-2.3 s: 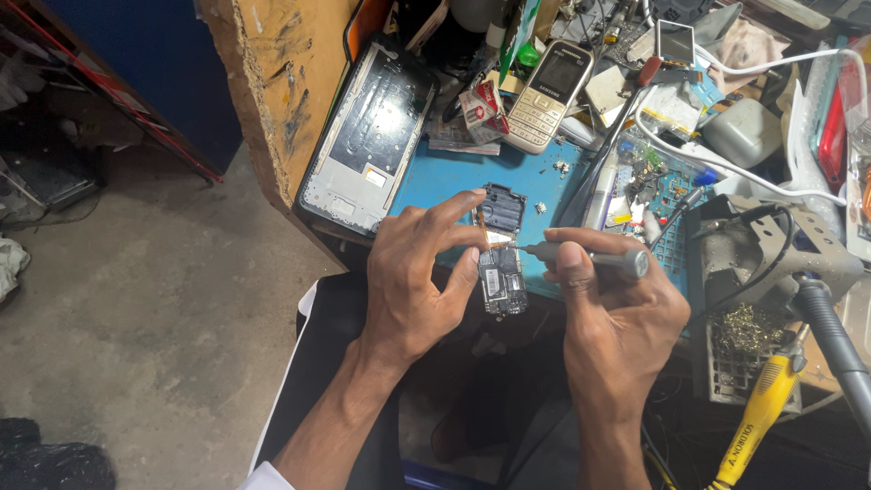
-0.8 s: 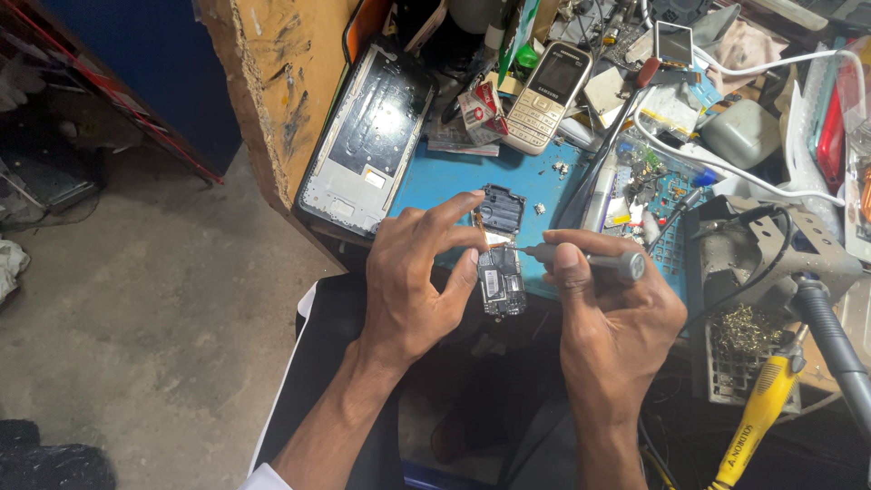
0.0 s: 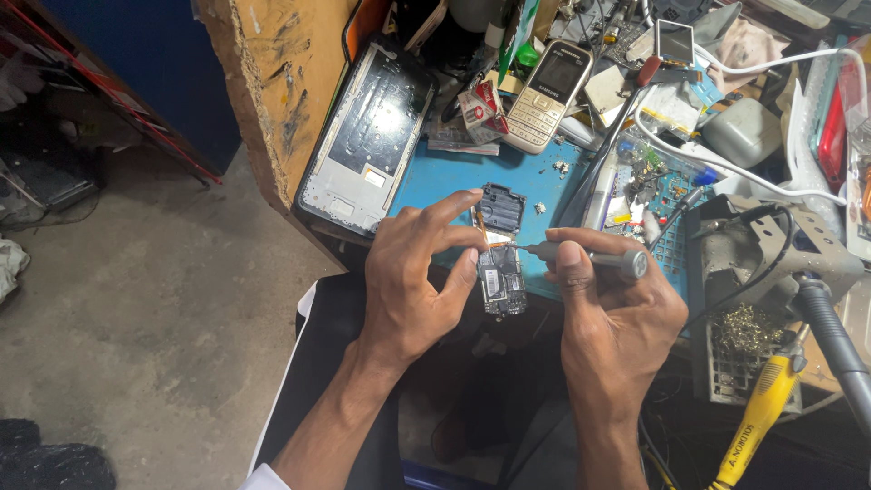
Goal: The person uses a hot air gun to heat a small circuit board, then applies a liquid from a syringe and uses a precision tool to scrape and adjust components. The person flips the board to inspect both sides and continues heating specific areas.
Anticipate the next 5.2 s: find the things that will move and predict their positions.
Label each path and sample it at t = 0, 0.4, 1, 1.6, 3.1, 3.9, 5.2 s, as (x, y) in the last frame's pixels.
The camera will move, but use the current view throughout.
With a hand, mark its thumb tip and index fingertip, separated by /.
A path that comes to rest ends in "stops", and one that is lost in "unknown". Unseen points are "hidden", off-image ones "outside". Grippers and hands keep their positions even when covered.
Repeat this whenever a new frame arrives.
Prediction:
left hand: (477, 251)/(473, 192) (477, 251)/(473, 192) (475, 250)/(464, 186) (481, 250)/(474, 190) (479, 252)/(478, 199) (477, 257)/(480, 216) (484, 253)/(473, 201)

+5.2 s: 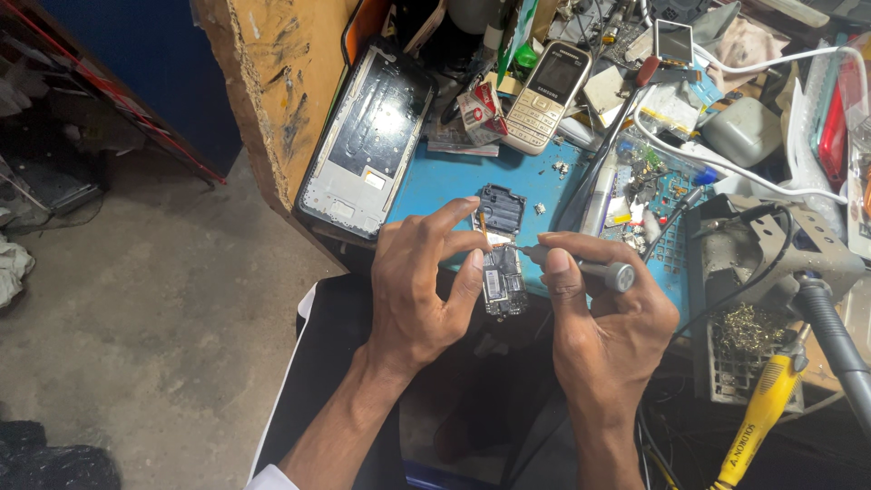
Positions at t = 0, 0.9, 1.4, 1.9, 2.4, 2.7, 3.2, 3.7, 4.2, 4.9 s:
left hand: (484, 253)/(472, 201) (484, 253)/(473, 204) (483, 252)/(474, 205) (482, 254)/(474, 205) (483, 254)/(474, 205) (483, 253)/(474, 205) (482, 253)/(472, 205) (481, 255)/(472, 206) (483, 255)/(472, 207) (470, 265)/(463, 223)

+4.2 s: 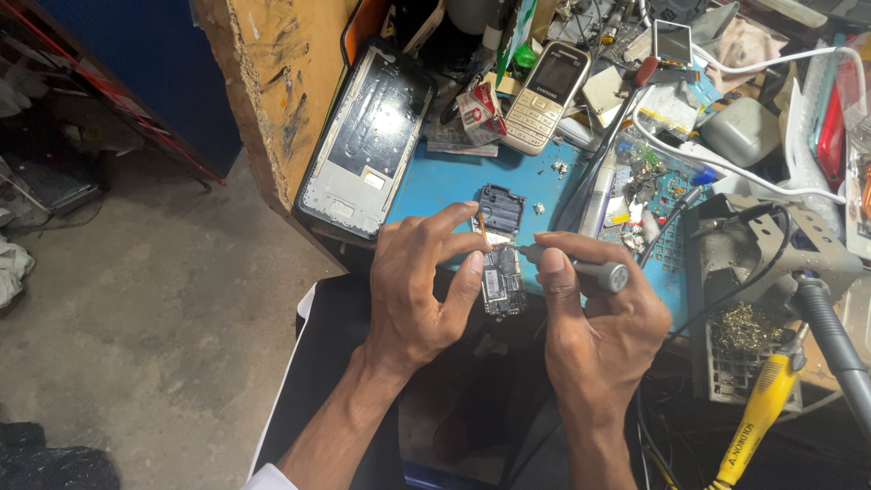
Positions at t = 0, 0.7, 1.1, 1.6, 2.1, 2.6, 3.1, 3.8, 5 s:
gray pen-shaped precision rotary tool: (574, 265) (581, 264) (575, 263) (569, 262) (585, 264) (626, 262) (633, 250) (657, 221) (630, 223)
left hand: (482, 255)/(471, 207) (469, 265)/(462, 223) (482, 266)/(473, 220) (483, 265)/(471, 214) (484, 264)/(470, 217) (481, 262)/(467, 217) (468, 260)/(461, 236) (465, 264)/(459, 243) (475, 283)/(473, 258)
right hand: (547, 252)/(549, 242) (551, 250)/(556, 241) (543, 251)/(547, 241) (540, 251)/(543, 240) (558, 249)/(558, 239) (595, 246)/(600, 235) (609, 243)/(624, 233) (630, 253)/(650, 223) (509, 298)/(529, 264)

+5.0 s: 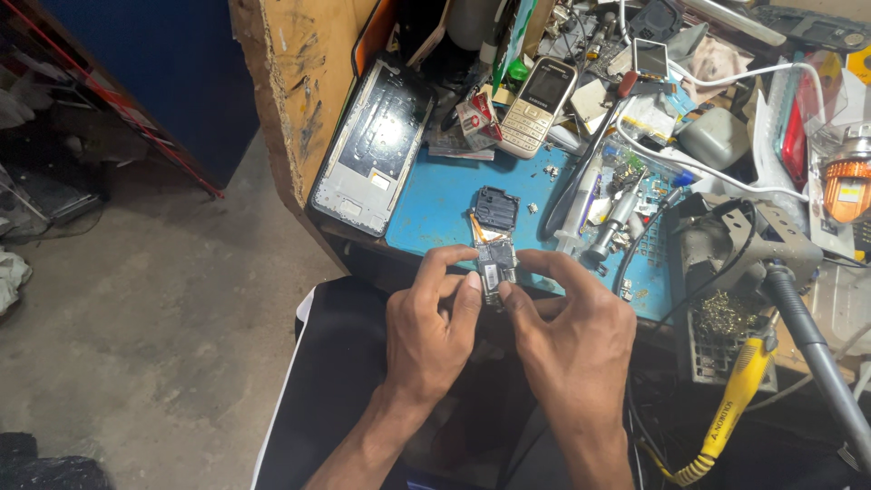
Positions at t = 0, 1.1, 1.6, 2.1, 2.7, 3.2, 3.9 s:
small phone circuit board with attached screen: (495, 257) (495, 272) (493, 273) (490, 271) stops
right hand: (507, 290)/(524, 258) (508, 303)/(536, 274) (526, 241)/(527, 201) (507, 252)/(508, 199) (501, 256)/(496, 191) (524, 250)/(514, 197) (530, 287)/(523, 245)

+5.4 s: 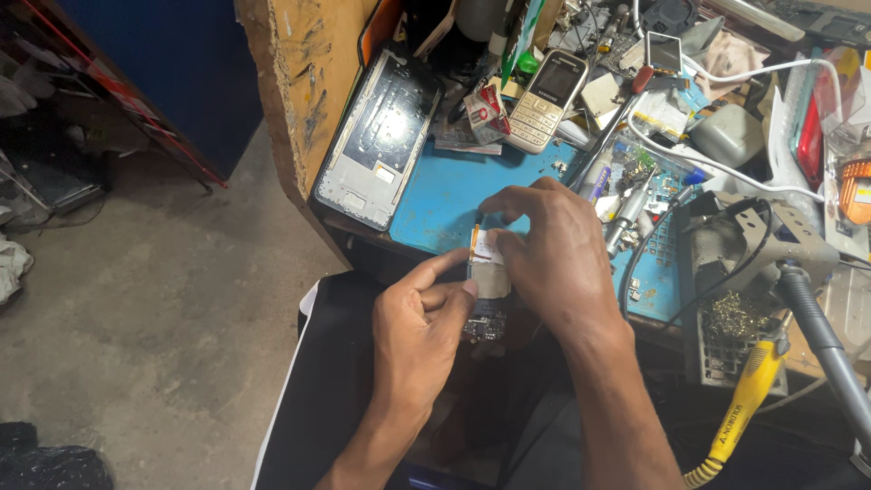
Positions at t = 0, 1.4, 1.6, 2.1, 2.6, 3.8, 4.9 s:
left hand: (475, 287)/(469, 250) (475, 285)/(470, 247) (474, 286)/(470, 247) (473, 286)/(471, 247) (473, 284)/(468, 245) (480, 288)/(479, 259) (475, 269)/(473, 242)
right hand: (496, 235)/(489, 204) (488, 233)/(481, 214) (485, 233)/(483, 219) (496, 218)/(494, 215) (493, 229)/(496, 213) (500, 218)/(498, 200) (482, 306)/(493, 292)

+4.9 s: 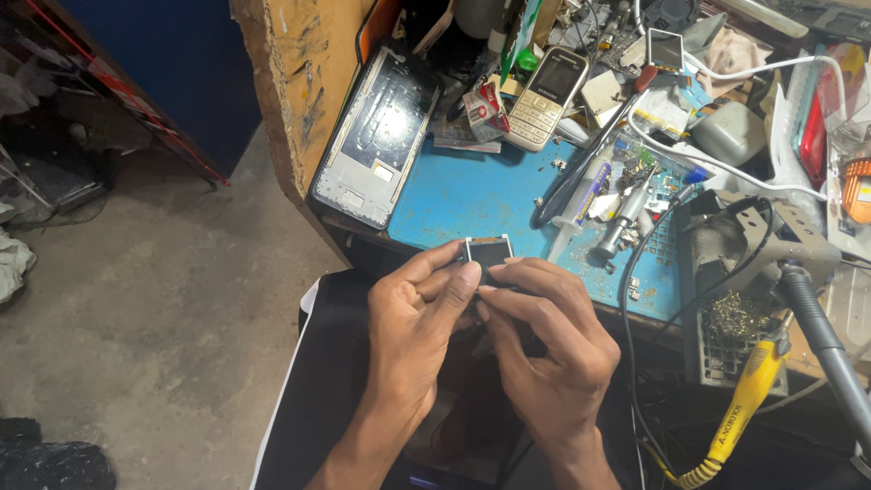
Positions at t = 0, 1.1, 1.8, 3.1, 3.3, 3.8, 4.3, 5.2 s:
small phone circuit board with attached screen: (489, 267) (550, 260) (551, 243) (512, 225) (516, 227) (523, 235) (521, 235) (498, 232)
left hand: (476, 267)/(475, 240) (545, 293)/(533, 265) (504, 254)/(514, 227) (474, 234)/(472, 221) (475, 239)/(471, 228) (478, 244)/(475, 235) (478, 245)/(472, 237) (469, 241)/(463, 237)
right hand: (483, 305)/(495, 291) (550, 286)/(539, 248) (600, 260)/(567, 232) (566, 221)/(572, 176) (570, 221)/(580, 179) (577, 220)/(590, 184) (574, 222)/(593, 185) (536, 215)/(555, 192)

